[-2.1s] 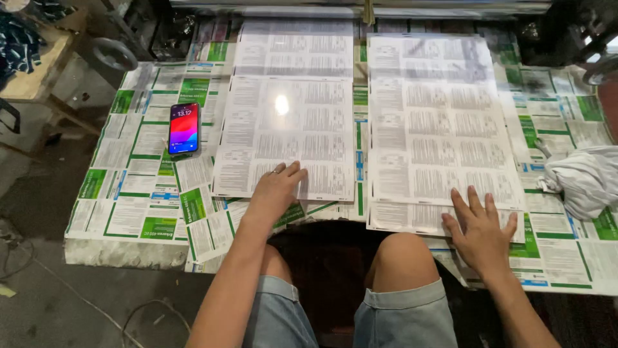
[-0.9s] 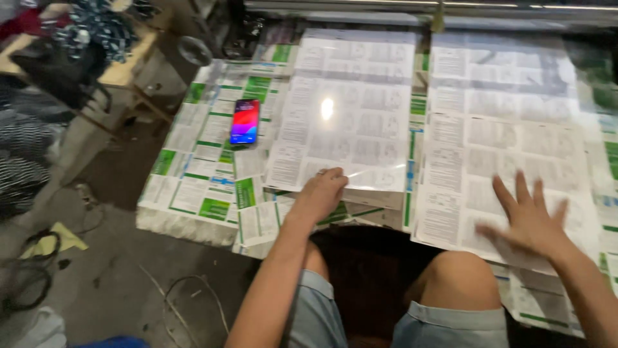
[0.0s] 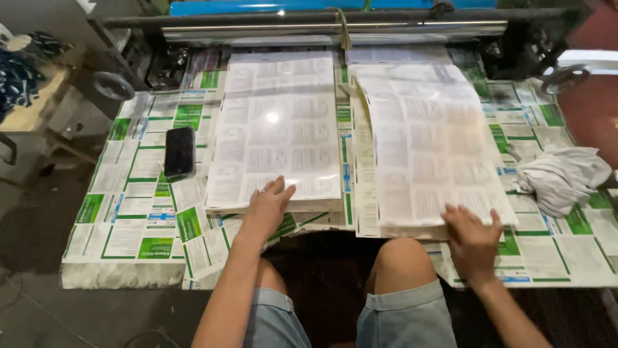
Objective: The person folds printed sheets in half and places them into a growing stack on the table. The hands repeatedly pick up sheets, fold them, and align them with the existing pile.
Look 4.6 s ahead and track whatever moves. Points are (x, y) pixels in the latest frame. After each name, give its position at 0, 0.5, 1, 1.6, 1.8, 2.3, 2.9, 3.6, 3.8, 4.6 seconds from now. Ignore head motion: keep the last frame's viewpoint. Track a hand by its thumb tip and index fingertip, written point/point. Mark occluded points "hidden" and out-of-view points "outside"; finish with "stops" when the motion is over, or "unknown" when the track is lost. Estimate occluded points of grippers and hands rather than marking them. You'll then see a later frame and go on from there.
glossy printed sheet: (277, 126) (284, 117) (284, 105) (281, 99) (281, 99) (281, 99) (281, 99) (281, 99) (281, 99) hidden
glossy printed sheet: hidden hidden (275, 182) (275, 182) (275, 182) (275, 182) (275, 182) (281, 130) (280, 127) (274, 125)
glossy printed sheet: (427, 140) (436, 141) (439, 132) (406, 134) (407, 117) (407, 92) (407, 70) (407, 70) (407, 70) hidden
glossy printed sheet: hidden hidden hidden hidden hidden (425, 157) (425, 157) (425, 157) (425, 157) (433, 132)
left hand: (284, 198)/(292, 184) (288, 190)/(295, 177) (290, 174)/(297, 154) (307, 216)/(304, 180) (295, 216)/(304, 185) (311, 202)/(297, 171) (311, 170)/(292, 142) (297, 213)/(300, 186) (297, 197)/(299, 191) (291, 194)/(298, 183)
right hand: (448, 225)/(446, 217) (427, 236)/(445, 210) (424, 233)/(438, 205) (425, 231)/(434, 200) (421, 213)/(430, 181) (412, 178)/(420, 148) (425, 204)/(431, 171) (407, 195)/(417, 154) (432, 249)/(424, 195) (448, 227)/(444, 216)

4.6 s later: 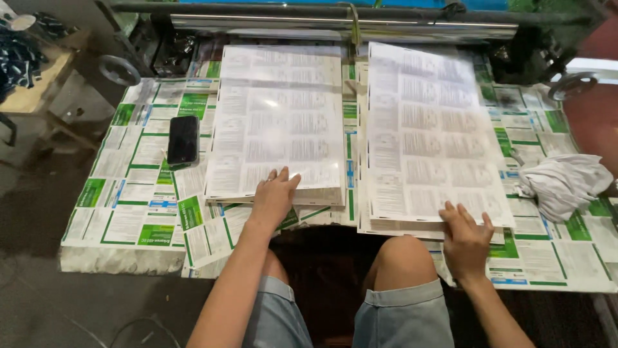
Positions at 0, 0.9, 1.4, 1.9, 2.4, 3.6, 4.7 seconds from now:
glossy printed sheet: (278, 118) (302, 92) (289, 53) (289, 53) (289, 53) hidden hidden
glossy printed sheet: hidden (278, 142) (278, 142) (278, 142) (283, 119) (285, 115) (284, 64)
glossy printed sheet: (433, 130) (429, 131) (423, 129) (419, 106) (414, 88) hidden hidden
glossy printed sheet: hidden hidden hidden (417, 189) (417, 189) (427, 125) (413, 114)
left hand: (290, 188)/(297, 177) (288, 166)/(297, 148) (304, 177)/(302, 143) (294, 213)/(300, 179) (298, 204)/(301, 188) (290, 189)/(297, 185) (314, 183)/(312, 149)
right hand: (444, 224)/(441, 214) (427, 225)/(441, 197) (424, 226)/(439, 195) (417, 192)/(430, 162) (408, 157)/(424, 130) (438, 218)/(435, 200) (414, 217)/(425, 183)

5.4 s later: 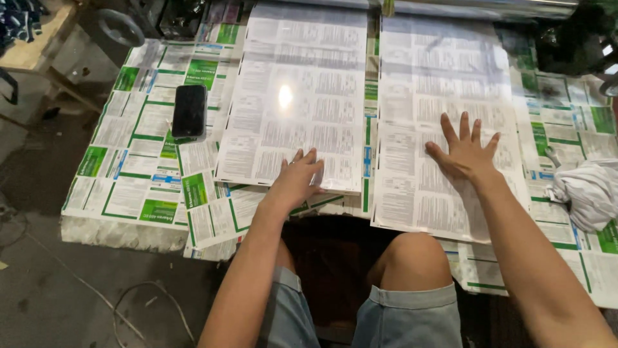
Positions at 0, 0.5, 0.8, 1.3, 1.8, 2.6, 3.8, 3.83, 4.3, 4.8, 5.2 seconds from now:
glossy printed sheet: (295, 112) (290, 112) (286, 114) (292, 114) (307, 105) (307, 66) (322, 27) (322, 27) (322, 27) hidden hidden
glossy printed sheet: (444, 70) (439, 50) (439, 50) (439, 50) hidden hidden hidden hidden hidden hidden hidden
glossy printed sheet: (442, 184) (442, 184) (442, 184) (454, 146) (464, 138) (448, 124) (439, 82) (439, 79) (457, 62) stops
glossy printed sheet: hidden hidden hidden hidden hidden hidden (450, 175) (450, 175) (450, 175) (462, 177) (482, 167)
left hand: (320, 194)/(322, 163) (318, 174)/(320, 173) (318, 162)/(319, 158) (319, 173)/(327, 161) (319, 178)/(331, 167) (330, 143)/(336, 121) (333, 204)/(323, 167) (333, 204)/(324, 168) (328, 195)/(325, 172) (328, 199)/(324, 176) (320, 195)/(327, 180)
right hand: (426, 150)/(443, 117) (417, 235)/(414, 191) (431, 234)/(420, 194) (450, 220)/(444, 208) (432, 218)/(430, 204) (417, 224)/(432, 194) (408, 171)/(425, 140) (408, 167)/(425, 136) (395, 198)/(414, 154) (433, 235)/(426, 213) (472, 198)/(469, 188)

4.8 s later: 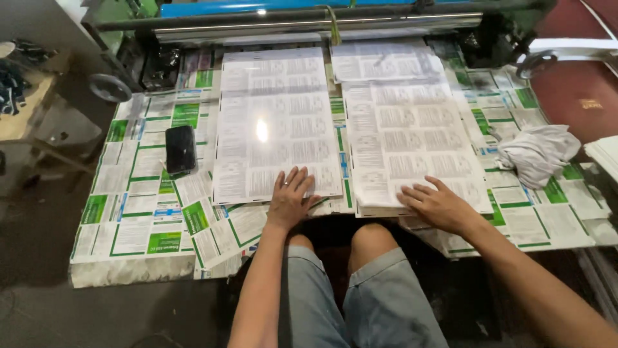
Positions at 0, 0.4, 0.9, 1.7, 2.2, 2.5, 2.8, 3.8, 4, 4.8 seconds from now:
glossy printed sheet: (276, 124) (275, 122) (281, 111) (278, 80) (271, 55) (271, 55) (271, 55) hidden hidden hidden
glossy printed sheet: hidden hidden hidden (276, 140) (276, 140) (276, 140) (276, 140) (279, 110) (280, 109) (277, 114)
glossy printed sheet: (410, 137) (414, 118) (412, 114) (403, 106) (391, 96) (386, 83) (387, 72) (379, 48) (379, 48) hidden
glossy printed sheet: hidden hidden hidden hidden hidden (405, 169) (405, 169) (404, 122) stops
left hand: (318, 195)/(311, 176) (310, 194)/(314, 180) (301, 177)/(306, 161) (299, 142)/(304, 122) (307, 200)/(299, 171) (305, 195)/(298, 173) (303, 196)/(300, 175) (297, 179)/(297, 177) (297, 178)/(297, 176) (300, 189)/(302, 174)
right hand: (414, 210)/(404, 192) (434, 167)/(429, 158) (402, 195)/(404, 175) (398, 195)/(403, 172) (392, 179)/(402, 150) (382, 155)/(394, 127) (380, 146)/(391, 118) (408, 193)/(411, 190) (408, 189)/(416, 185) (399, 199)/(400, 188)

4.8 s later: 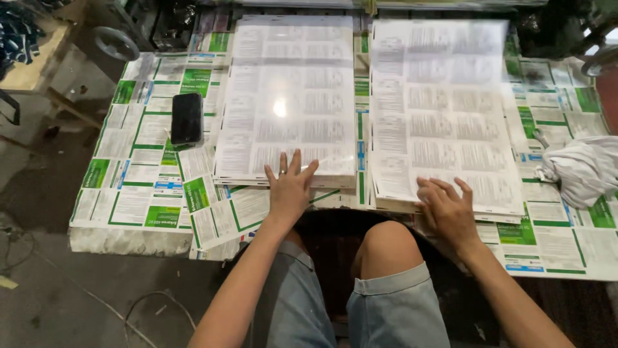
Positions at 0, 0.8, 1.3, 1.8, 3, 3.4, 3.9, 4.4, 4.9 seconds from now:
glossy printed sheet: (290, 97) (293, 60) (293, 33) (293, 33) hidden hidden hidden hidden hidden
glossy printed sheet: hidden (289, 114) (289, 114) (289, 114) (285, 87) (289, 86) (292, 64) (295, 44) (295, 44)
glossy printed sheet: (442, 114) (440, 112) (433, 86) (427, 62) (420, 26) hidden hidden hidden hidden
glossy printed sheet: hidden hidden (423, 167) (423, 167) (440, 114) (439, 111) (435, 107) (435, 103) (427, 76)
left hand: (310, 178)/(315, 162) (314, 126)/(317, 109) (313, 184)/(306, 155) (315, 188)/(307, 158) (306, 178)/(309, 170) (307, 166)/(308, 158) (313, 128)/(314, 119) (319, 172)/(312, 151) (325, 185)/(319, 161)
right hand: (420, 202)/(422, 191) (417, 204)/(433, 171) (415, 173)/(428, 140) (407, 132)/(422, 101) (430, 196)/(423, 181) (425, 201)/(419, 179) (423, 201)/(418, 179) (409, 198)/(420, 166) (396, 144)/(407, 114)

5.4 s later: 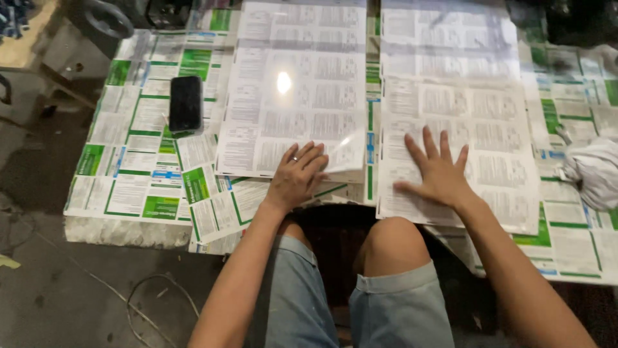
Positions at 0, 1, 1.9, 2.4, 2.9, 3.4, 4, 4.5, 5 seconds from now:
glossy printed sheet: (296, 89) (313, 101) (307, 89) (308, 49) (307, 23) (307, 23) (307, 23) (307, 23) hidden
glossy printed sheet: hidden hidden hidden (289, 147) (289, 147) (289, 147) (289, 147) (294, 85) (297, 85)
glossy printed sheet: (456, 137) (456, 137) (478, 113) (470, 109) (465, 95) (464, 81) (449, 49) (452, 20) (452, 20)
glossy printed sheet: hidden hidden hidden hidden hidden hidden (448, 153) (448, 153) (504, 138)
left hand: (324, 173)/(324, 157) (322, 160)/(325, 152) (311, 171)/(318, 154) (326, 123)/(329, 108) (331, 148)/(317, 119) (334, 124)/(314, 94) (322, 182)/(315, 153) (316, 176)/(313, 157) (310, 167)/(311, 155)
right hand: (396, 183)/(412, 135) (419, 223)/(410, 187) (464, 184)/(459, 170) (430, 212)/(430, 185) (419, 204)/(434, 163) (418, 189)/(433, 150) (409, 128)/(426, 93) (409, 221)/(417, 156) (465, 175)/(465, 165)

